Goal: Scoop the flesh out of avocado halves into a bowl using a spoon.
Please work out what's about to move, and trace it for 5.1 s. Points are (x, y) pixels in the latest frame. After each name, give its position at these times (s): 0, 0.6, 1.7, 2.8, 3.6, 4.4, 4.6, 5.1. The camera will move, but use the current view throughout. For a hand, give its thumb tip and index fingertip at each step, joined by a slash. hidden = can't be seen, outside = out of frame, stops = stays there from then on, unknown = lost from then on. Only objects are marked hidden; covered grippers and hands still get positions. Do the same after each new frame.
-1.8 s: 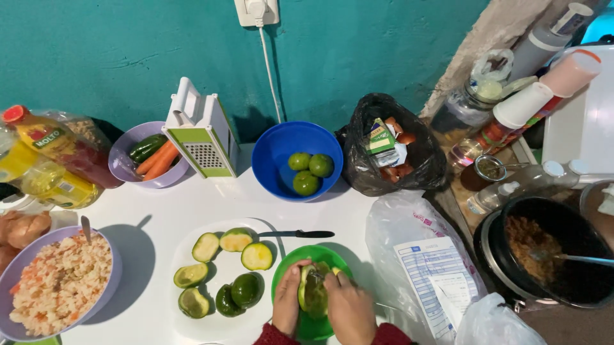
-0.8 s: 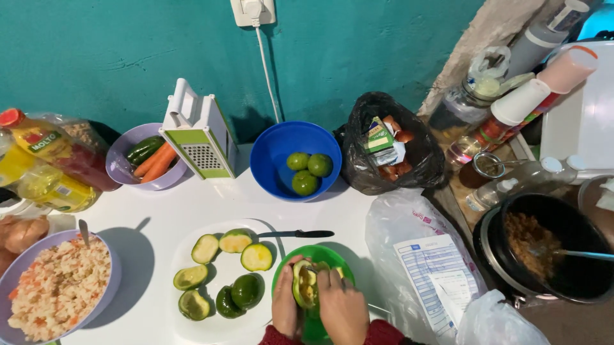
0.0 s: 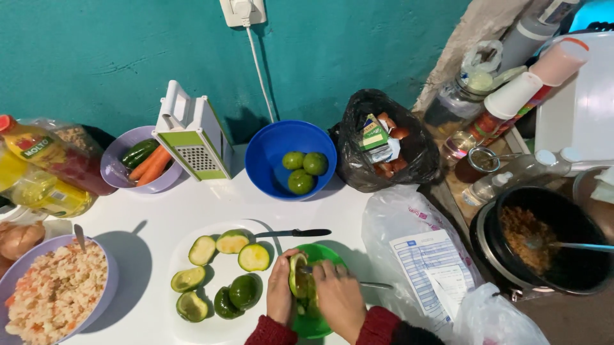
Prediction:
metal spoon: (309, 271) (315, 281) (310, 289) (312, 276) (314, 281) (330, 293) (325, 284) (341, 277)
green avocado half: (299, 275) (301, 279) (299, 279) (300, 283) (264, 281) (213, 275) stops
left hand: (283, 258)/(299, 252) (288, 263)/(303, 258) (282, 264)/(299, 259) (283, 266)/(298, 261) (239, 269)/(257, 254) (212, 272)/(212, 256) (228, 263)/(233, 243) (250, 263)/(256, 248)
right hand: (322, 288)/(320, 275) (320, 299)/(320, 289) (321, 294)/(325, 295) (325, 289)/(329, 286) (325, 291)/(329, 290) (339, 301)/(341, 288) (337, 298)/(340, 288) (350, 291)/(355, 279)

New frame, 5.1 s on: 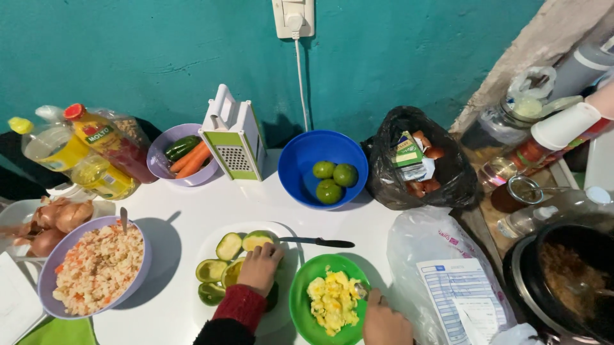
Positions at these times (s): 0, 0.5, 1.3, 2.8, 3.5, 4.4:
metal spoon: (362, 291) (348, 282) (341, 284) (341, 292) (333, 298) (335, 305)
round avocado half: (272, 257) (258, 280) (329, 304) (335, 304) (323, 302) (319, 308)
left hand: (272, 265)/(279, 252) (245, 276)/(260, 265) (307, 283)/(329, 274) (320, 278)/(337, 274) (319, 301)/(321, 281) (304, 294)/(313, 283)
right hand: (370, 307)/(376, 296) (362, 305)/(360, 288) (348, 295)/(352, 288) (352, 308)/(350, 288) (339, 312)/(341, 326) (341, 312)/(343, 315)

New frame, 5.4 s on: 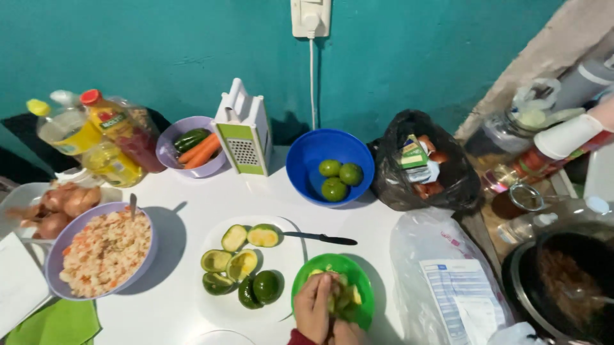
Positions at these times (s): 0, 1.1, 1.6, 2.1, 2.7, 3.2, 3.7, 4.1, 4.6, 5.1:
metal spoon: hidden (358, 295) (338, 284) (339, 279) (339, 287) (337, 282) (330, 297) (327, 293) (331, 283) (334, 281)
round avocado half: (331, 292) (319, 287) (314, 289) (327, 289) (327, 286) (329, 295) (328, 289) (312, 289) (324, 296) (324, 295)
left hand: (321, 278)/(332, 280) (317, 294)/(321, 277) (293, 272)/(316, 267) (312, 269)/(323, 263) (320, 287)/(329, 263) (316, 272)/(332, 268) (315, 278)/(323, 270) (299, 278)/(306, 268) (312, 277)/(323, 269) (313, 279)/(322, 272)

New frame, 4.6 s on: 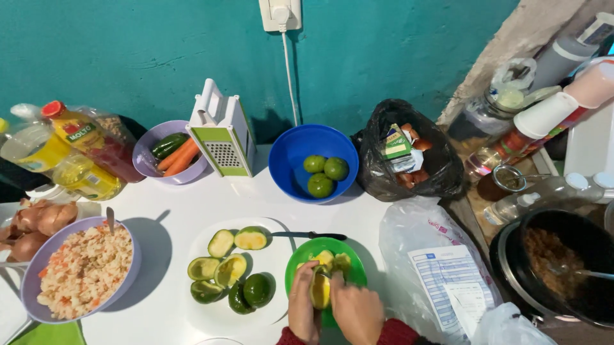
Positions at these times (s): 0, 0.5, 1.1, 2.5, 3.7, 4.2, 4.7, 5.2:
metal spoon: (326, 275) (328, 274) hidden hidden hidden (334, 282) (336, 274) (338, 281)
round avocado half: (319, 289) (319, 289) (319, 287) (311, 292) (285, 280) (266, 261) (261, 256) (261, 256)
left hand: (306, 271)/(317, 263) (307, 273)/(316, 265) (310, 277)/(316, 271) (294, 278)/(305, 268) (264, 275)/(279, 261) (270, 263)/(265, 250) (241, 236)/(253, 211) (251, 240)/(244, 222)
right hand: (334, 285)/(340, 283) (333, 283)/(339, 284) (330, 294)/(330, 296) (329, 307)/(326, 291) (340, 273)/(344, 275) (341, 287)/(346, 282) (347, 283)/(347, 275) (346, 282)/(350, 278)

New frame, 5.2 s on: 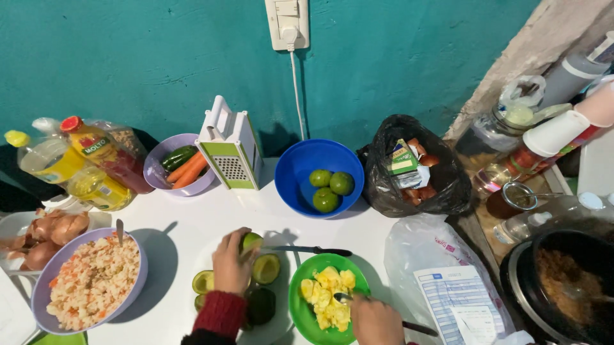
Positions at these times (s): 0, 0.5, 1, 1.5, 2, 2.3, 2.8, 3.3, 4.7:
metal spoon: (344, 298) (352, 297) (337, 283) (336, 287) (339, 291) (334, 301) (326, 316) (332, 325) (326, 307)
oval avocado half: (250, 243) (305, 295) (323, 306) (329, 309) (327, 309) (325, 309) (317, 305) (316, 311) (308, 305)
left hand: (259, 253)/(253, 234) (282, 284)/(303, 277) (301, 284)/(323, 278) (315, 285)/(332, 284) (310, 291)/(327, 282) (307, 292)/(323, 282) (315, 310)/(311, 286) (321, 323)/(313, 293) (293, 287)/(302, 279)
right hand: (353, 300)/(357, 296) (342, 301)/(364, 300) (342, 291)/(348, 285) (344, 303)/(349, 298) (344, 302)/(347, 312) (341, 307)/(342, 306) (334, 314)/(338, 327) (330, 321)/(334, 331) (334, 311)/(337, 329)

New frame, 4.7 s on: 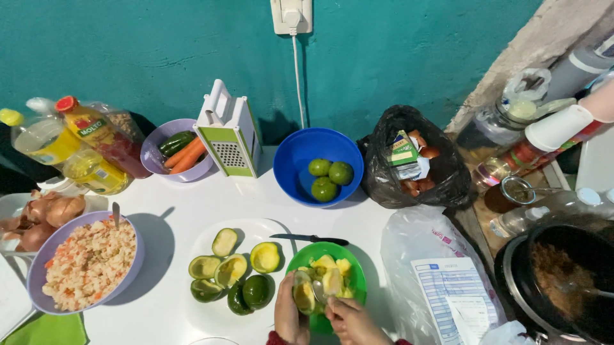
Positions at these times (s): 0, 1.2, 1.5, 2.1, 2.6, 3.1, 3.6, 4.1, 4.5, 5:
metal spoon: (321, 295) (332, 294) (330, 289) (333, 300) (327, 287) (332, 288) (331, 279) (327, 282) (329, 301) hidden
oval avocado half: (304, 292) (317, 309) (319, 306) (324, 304) (316, 300) (323, 302) (323, 301) (320, 291) (324, 287) (316, 291)
left hand: (289, 275)/(298, 267) (298, 276)/(325, 281) (305, 273)/(330, 280) (305, 281)/(325, 279) (300, 275)/(322, 273) (312, 270)/(333, 278) (317, 270)/(339, 279) (298, 270)/(323, 263) (305, 270)/(325, 265) (287, 275)/(309, 265)
right hand: (329, 299)/(332, 317) (337, 303)/(342, 306) (348, 302)/(344, 288) (339, 300)/(342, 311) (347, 309)/(341, 289) (343, 314)/(334, 291) (354, 307)/(340, 290) (339, 298)/(339, 291) (332, 297)/(335, 310) (336, 292)/(336, 288)

